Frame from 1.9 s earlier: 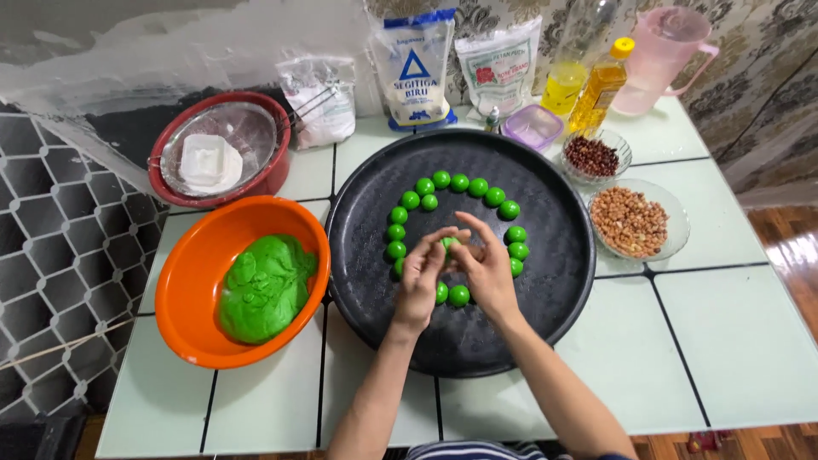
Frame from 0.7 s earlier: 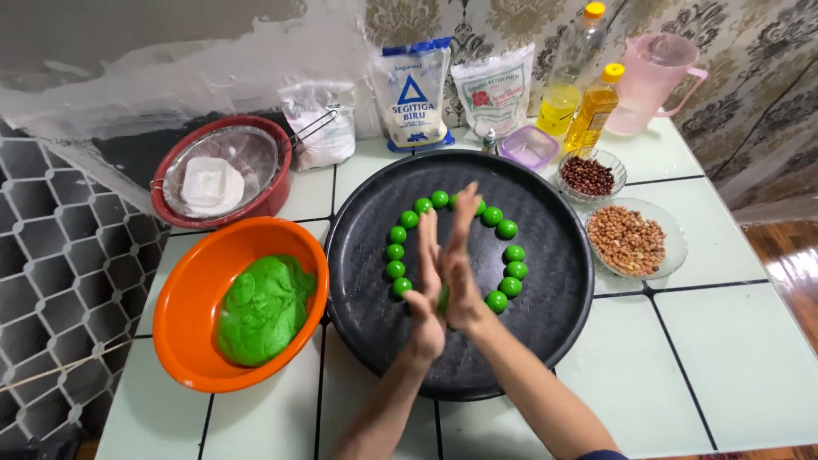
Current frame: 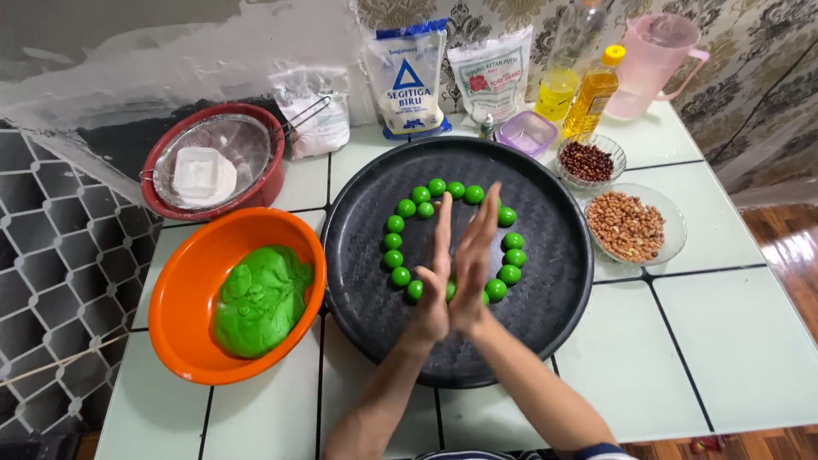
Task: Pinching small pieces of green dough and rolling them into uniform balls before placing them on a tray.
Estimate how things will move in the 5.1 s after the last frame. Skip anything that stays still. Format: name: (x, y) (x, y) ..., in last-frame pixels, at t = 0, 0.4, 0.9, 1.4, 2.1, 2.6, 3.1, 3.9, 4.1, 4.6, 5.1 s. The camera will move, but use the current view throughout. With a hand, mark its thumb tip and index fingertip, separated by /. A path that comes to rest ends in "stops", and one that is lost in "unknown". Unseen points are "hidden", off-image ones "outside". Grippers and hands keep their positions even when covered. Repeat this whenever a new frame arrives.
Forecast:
small piece of green dough: (450, 291) (449, 294) (413, 267) (438, 262) (425, 263) (436, 268) (446, 264) (433, 269) (444, 266) (445, 268) (437, 264)
left hand: (414, 271)/(457, 203) (438, 270)/(450, 204) (410, 246)/(433, 262) (426, 245)/(461, 242) (396, 234)/(435, 232) (427, 254)/(456, 257) (453, 254)/(470, 252) (412, 244)/(454, 234) (471, 279)/(464, 237) (438, 270)/(468, 246) (426, 256)/(424, 232)
right hand: (504, 219)/(509, 175) (505, 219)/(523, 175) (455, 253)/(449, 229) (446, 266)/(459, 227) (439, 294)/(431, 275) (467, 265)/(467, 245) (453, 270)/(465, 235) (443, 283)/(436, 261) (460, 259)/(464, 243) (452, 268)/(469, 235) (457, 267)/(465, 230)

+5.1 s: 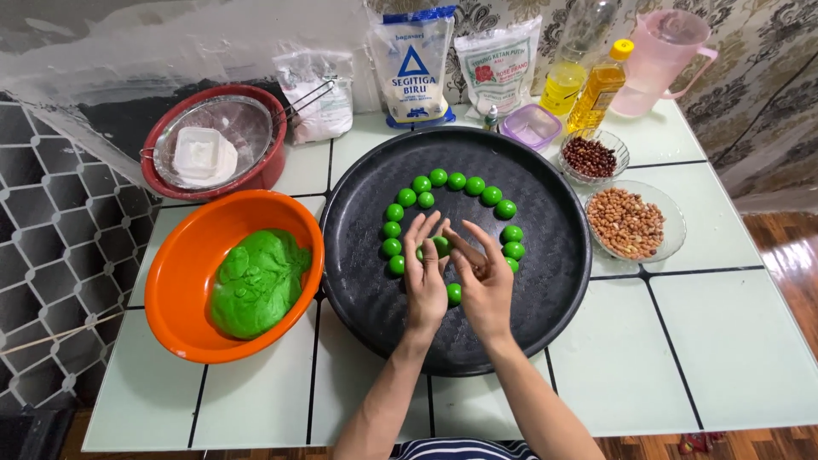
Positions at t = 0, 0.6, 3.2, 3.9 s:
small piece of green dough: (435, 248) (408, 253) (451, 287) (436, 262)
left hand: (424, 240)/(423, 216) (389, 236)/(421, 253) (433, 234)/(447, 196) (424, 251)/(461, 257)
right hand: (455, 252)/(465, 215) (476, 256)/(475, 236) (480, 268)/(494, 198) (486, 248)/(482, 225)

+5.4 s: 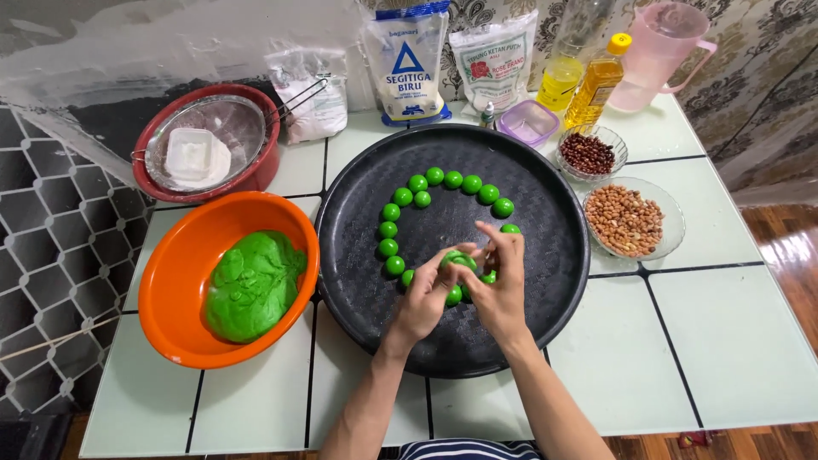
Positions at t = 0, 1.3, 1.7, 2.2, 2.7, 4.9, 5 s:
small piece of green dough: (458, 262) (435, 254) (440, 264) (418, 272) (403, 271) (439, 298) (440, 295)
left hand: (455, 262)/(478, 246) (400, 246)/(443, 237) (448, 270)/(463, 251) (405, 253)/(432, 284) (388, 247)/(411, 280) (400, 275)/(419, 216) (425, 305)/(441, 236)
right hand: (453, 265)/(471, 225) (456, 267)/(463, 238) (471, 254)/(476, 239) (460, 269)/(452, 259) (468, 267)/(458, 259) (473, 275)/(479, 209) (493, 246)/(499, 186)

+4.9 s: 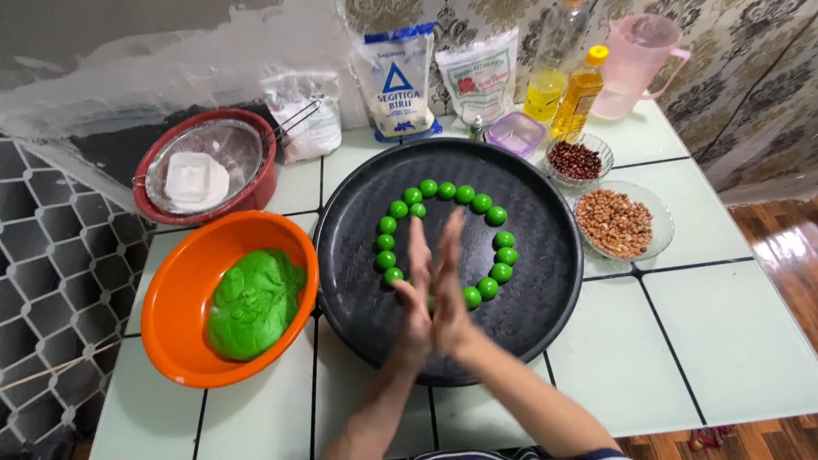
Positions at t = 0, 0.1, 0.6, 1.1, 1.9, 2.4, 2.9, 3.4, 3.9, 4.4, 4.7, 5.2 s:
small piece of green dough: (432, 304) (433, 301) (435, 289) (437, 278) (420, 277) (419, 267) (413, 265) (421, 266) (402, 269) (398, 267) (383, 276) (382, 285)
left hand: (393, 284)/(410, 227) (418, 312)/(431, 245) (439, 339)/(444, 249) (432, 275)/(456, 259) (405, 255)/(438, 273) (414, 256)/(436, 258) (376, 247)/(419, 238) (422, 263)/(443, 256) (390, 255)/(412, 267) (366, 258)/(404, 257) (359, 259)/(390, 285) (352, 265)/(386, 267)
right hand: (463, 280)/(465, 218) (480, 252)/(484, 195) (497, 255)/(495, 193) (488, 235)/(499, 194) (432, 284)/(436, 251) (431, 286)/(440, 243) (435, 294)/(433, 282) (448, 274)/(448, 241) (451, 280)/(441, 265) (446, 287)/(438, 272) (444, 292)/(435, 274) (446, 295)/(437, 276)

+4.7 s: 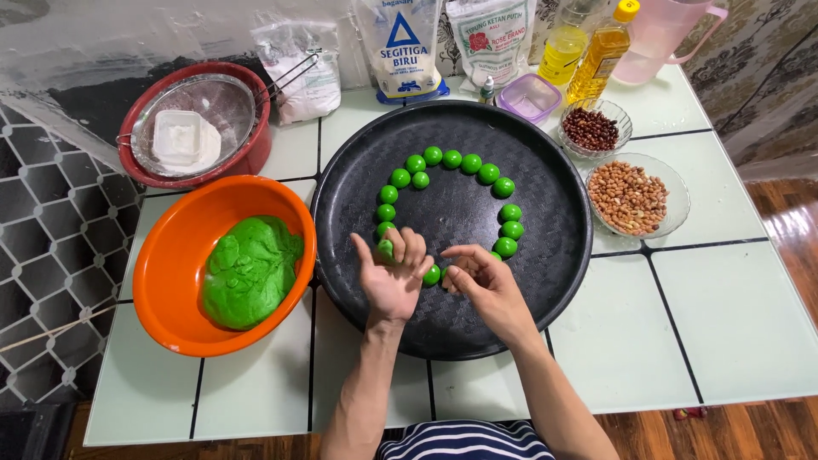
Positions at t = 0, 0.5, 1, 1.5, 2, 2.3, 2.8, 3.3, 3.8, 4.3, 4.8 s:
small piece of green dough: (385, 249) (384, 259) (447, 262) (486, 239) (447, 292) (462, 293) (433, 298) (427, 286) (423, 276) (419, 269) (426, 255)
left hand: (360, 232)/(392, 259) (352, 237)/(388, 241) (366, 275)/(432, 216) (375, 288)/(412, 218) (389, 254)/(401, 208) (444, 318)/(449, 225) (373, 264)/(394, 178) (396, 270)/(415, 189) (400, 261)/(434, 225) (414, 255)/(432, 250) (410, 256)/(439, 233)
right hand: (449, 269)/(440, 249) (451, 272)/(442, 251) (449, 259)/(448, 235) (480, 241)/(471, 216) (456, 273)/(442, 242) (464, 253)/(478, 194) (456, 321)/(446, 227) (442, 319)/(453, 227) (483, 233)/(499, 163) (473, 226)/(474, 206) (430, 263)/(426, 250)

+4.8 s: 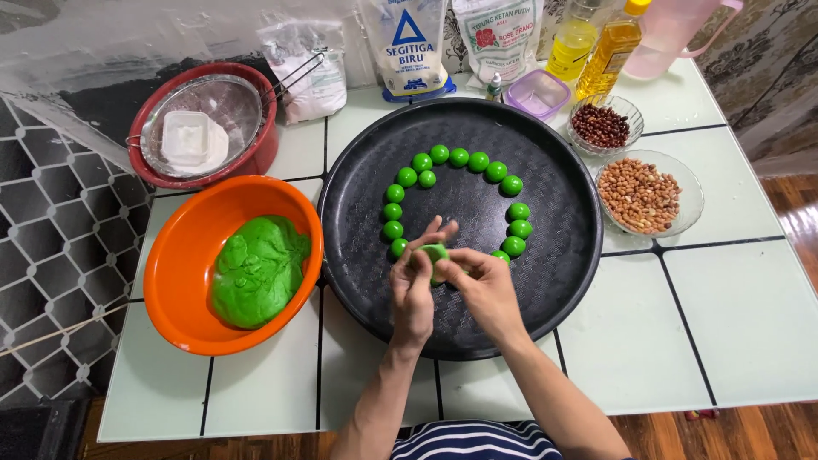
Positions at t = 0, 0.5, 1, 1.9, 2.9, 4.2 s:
left hand: (418, 255)/(446, 232) (438, 254)/(435, 229) (446, 260)/(435, 235) (426, 254)/(432, 236) (454, 261)/(450, 255) (443, 269)/(425, 235)
right hand: (437, 262)/(434, 249) (452, 265)/(468, 225) (456, 263)/(464, 225) (458, 251)/(463, 229) (455, 270)/(461, 236) (459, 255)/(477, 226)

